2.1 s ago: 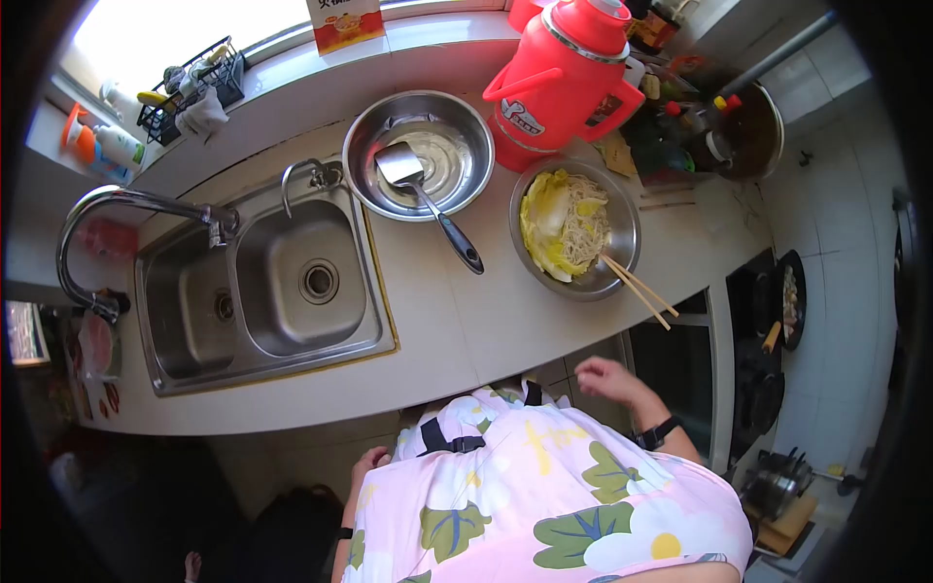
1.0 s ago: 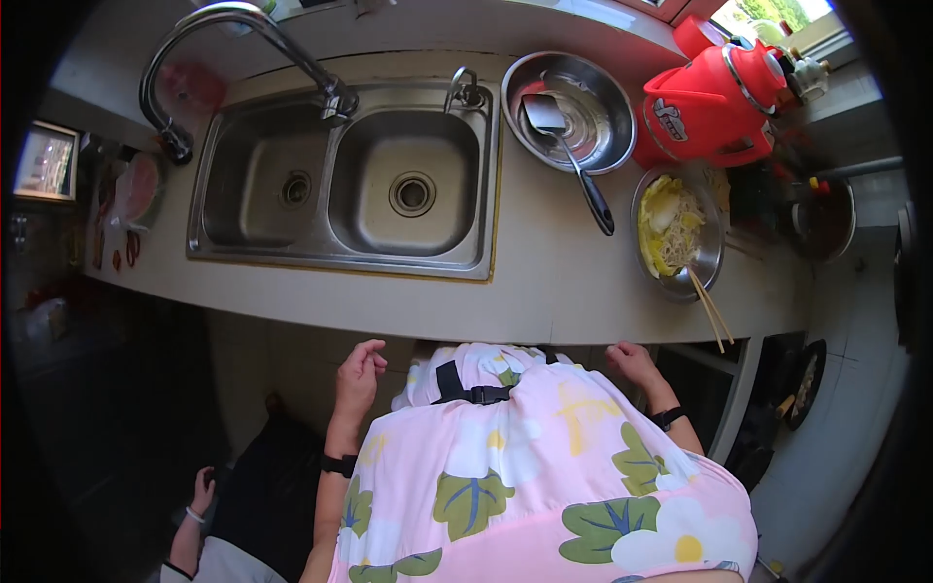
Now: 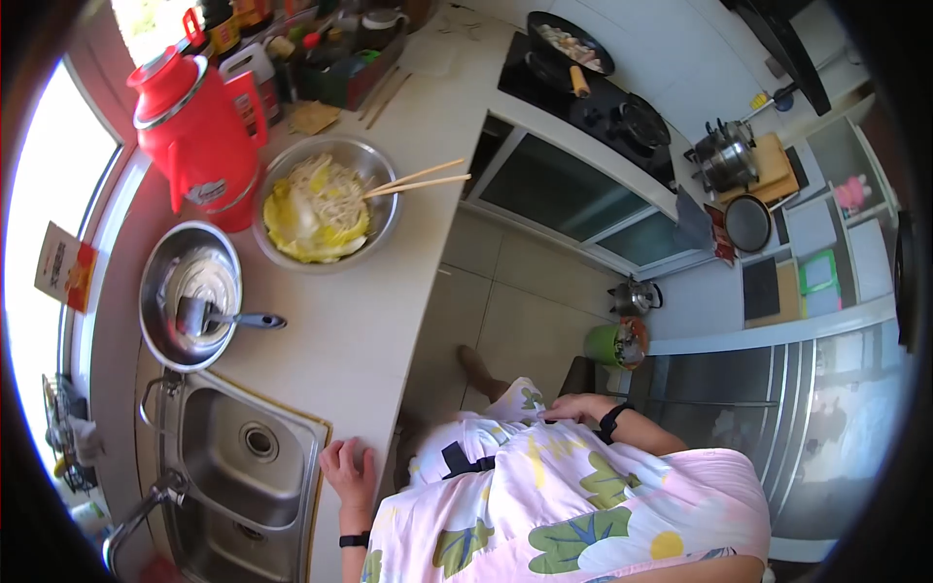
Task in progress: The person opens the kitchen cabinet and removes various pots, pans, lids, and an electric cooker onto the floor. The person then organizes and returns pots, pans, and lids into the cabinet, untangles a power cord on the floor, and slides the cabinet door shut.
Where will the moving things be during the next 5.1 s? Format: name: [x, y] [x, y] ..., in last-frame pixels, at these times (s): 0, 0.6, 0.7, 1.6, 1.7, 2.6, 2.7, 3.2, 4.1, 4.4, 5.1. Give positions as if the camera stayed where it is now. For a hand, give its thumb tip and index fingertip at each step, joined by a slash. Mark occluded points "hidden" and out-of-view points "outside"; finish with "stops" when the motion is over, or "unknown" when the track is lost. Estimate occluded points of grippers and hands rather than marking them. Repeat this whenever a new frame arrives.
frosted glass sliding cabinet door: [561, 189] [561, 189] [561, 189] [587, 195] [597, 202] [629, 223] stops
large round pan with white-knobbed glass lid: hidden hidden hidden [548, 176] [548, 176] [548, 176] [548, 176] [570, 176] stops
left hand: [369, 450]/[355, 440] [475, 256]/[456, 229] [460, 252]/[447, 232] [433, 241]/[430, 242] [432, 242]/[427, 244] [528, 225]/[522, 212] [534, 227]/[527, 217] [529, 233]/[524, 228] [527, 222]/[526, 220] stops
right hand: [540, 415]/[552, 415] [548, 215]/[545, 202] [530, 187]/[526, 174] [544, 193]/[544, 182] [553, 196]/[554, 185] [559, 207]/[559, 200] [556, 195]/[553, 194] [585, 183]/[573, 187] [544, 186]/[549, 177] [571, 179]/[565, 184] [579, 177]/[570, 179]

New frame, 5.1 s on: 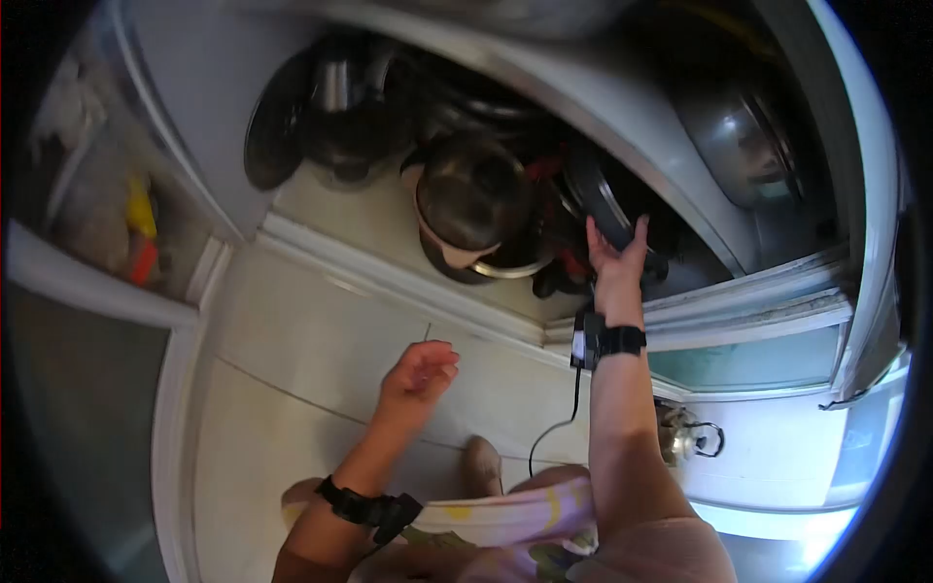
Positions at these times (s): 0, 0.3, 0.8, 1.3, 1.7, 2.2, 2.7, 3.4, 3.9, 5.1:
nested small saucepans with lid and red and black handles: [469, 194] [469, 194] [469, 194] [469, 194] [469, 194] [469, 194] [469, 194] [469, 194] [457, 195] [281, 355]
large round pan with white-knobbed glass lid: [620, 201] [628, 220] [619, 200] [620, 228] [634, 240] [633, 236] [617, 233] [603, 219] stops
left hand: [451, 360]/[449, 342] [593, 193]/[569, 171] [590, 208]/[546, 202] [593, 203]/[551, 188] [597, 180]/[573, 181] [609, 174]/[584, 177] [592, 171]/[565, 181] [380, 289]/[343, 239] [489, 283]/[490, 288] [254, 396]/[248, 378]
right hand: [649, 213]/[617, 213] [652, 219]/[621, 214] [663, 230]/[628, 230] [654, 247]/[616, 248] [646, 248]/[609, 253] [661, 245]/[633, 240] [636, 249]/[601, 254] [566, 288]/[569, 295] [506, 199]/[495, 210] [303, 364]/[308, 356]

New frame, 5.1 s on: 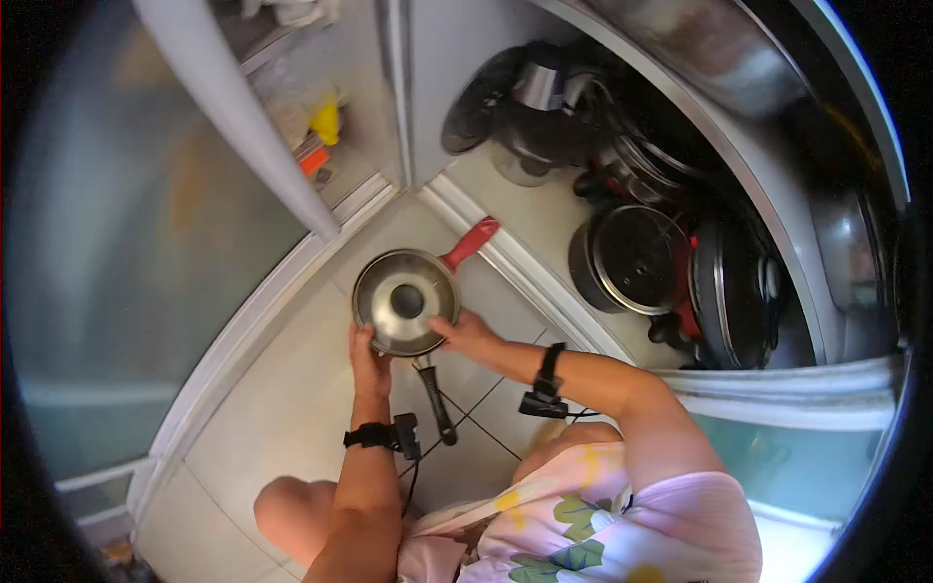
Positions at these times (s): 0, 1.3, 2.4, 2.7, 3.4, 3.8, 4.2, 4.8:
frosted glass sliding cabinet door: [780, 459] [780, 459] [780, 459] [780, 459] [799, 464] [807, 462] stops
nested small saucepans with lid and red and black handles: [407, 300] [362, 303] stops
left hand: [368, 323]/[365, 307] [403, 328]/[410, 330] [729, 270]/[690, 253] [720, 252]/[696, 254] [594, 304]/[590, 287] [522, 284]/[525, 272] [545, 296]/[545, 285] [546, 300]/[543, 289]
right hand: [427, 316]/[430, 312] [449, 326]/[443, 308] [745, 319]/[711, 306] [700, 326]/[687, 325] [698, 400]/[709, 384] [765, 295]/[787, 292] [770, 282]/[777, 285] [791, 242]/[800, 242]

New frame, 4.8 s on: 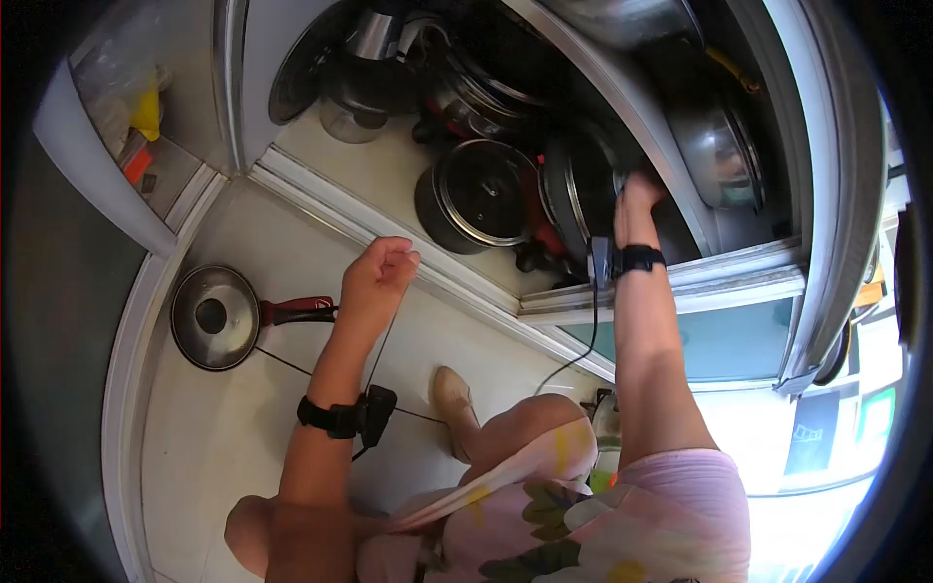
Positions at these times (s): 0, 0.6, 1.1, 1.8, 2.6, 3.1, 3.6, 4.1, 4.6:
large round pan with white-knobbed glass lid: [586, 189] [586, 189] [586, 189] [586, 189] [591, 207] [603, 205] [580, 173] [456, 175] [327, 258]
coiled black power cord: hidden hidden [616, 176] hidden [253, 523] [265, 474] stops
left hand: [415, 254]/[408, 243] [441, 264]/[433, 250] [461, 245]/[467, 224] unknown
right hand: [649, 156]/[657, 156] [658, 167]/[659, 165] [583, 243]/[586, 218] [586, 270]/[559, 250] [621, 240]/[583, 229] [624, 236]/[593, 222] [622, 250]/[595, 223] [617, 225]/[561, 197] [487, 221]/[443, 219]

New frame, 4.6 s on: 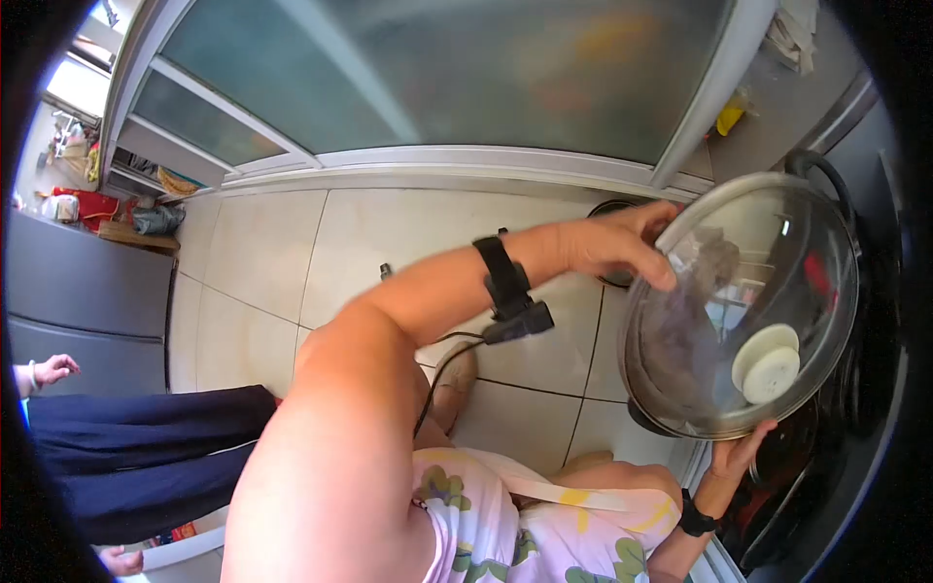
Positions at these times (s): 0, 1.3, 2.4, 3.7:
large round pan with white-knobbed glass lid: [741, 306] [481, 263] [502, 268] [502, 268]
square glass lid with black handle: hidden [796, 492] [792, 505] [790, 388]
black power cord with thermostat plug: hidden hidden [769, 494] [736, 416]
left hand: [671, 283]/[698, 228] [447, 242]/[451, 223] [734, 424]/[731, 420] [726, 314]/[738, 298]
right hand: [778, 419]/[763, 391] [549, 280]/[555, 280] [793, 506]/[794, 500] [810, 475]/[813, 446]

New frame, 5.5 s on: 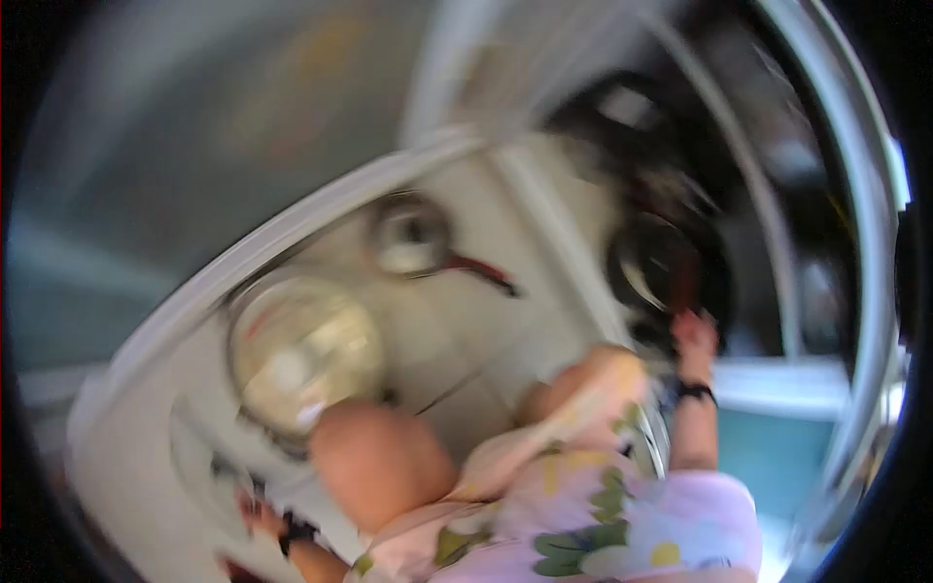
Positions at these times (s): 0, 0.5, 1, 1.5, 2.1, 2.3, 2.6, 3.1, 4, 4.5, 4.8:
red and black square electric cooker: [700, 277] [708, 296] [715, 314] [722, 319] [737, 310] [739, 310] [743, 305] [739, 295] [733, 310] [722, 306] [722, 306]
black power cord with thermostat plug: hidden [638, 345] [638, 345] [638, 345] [638, 345] [638, 345] [638, 345] [627, 319] [625, 310] [625, 310] [616, 324]

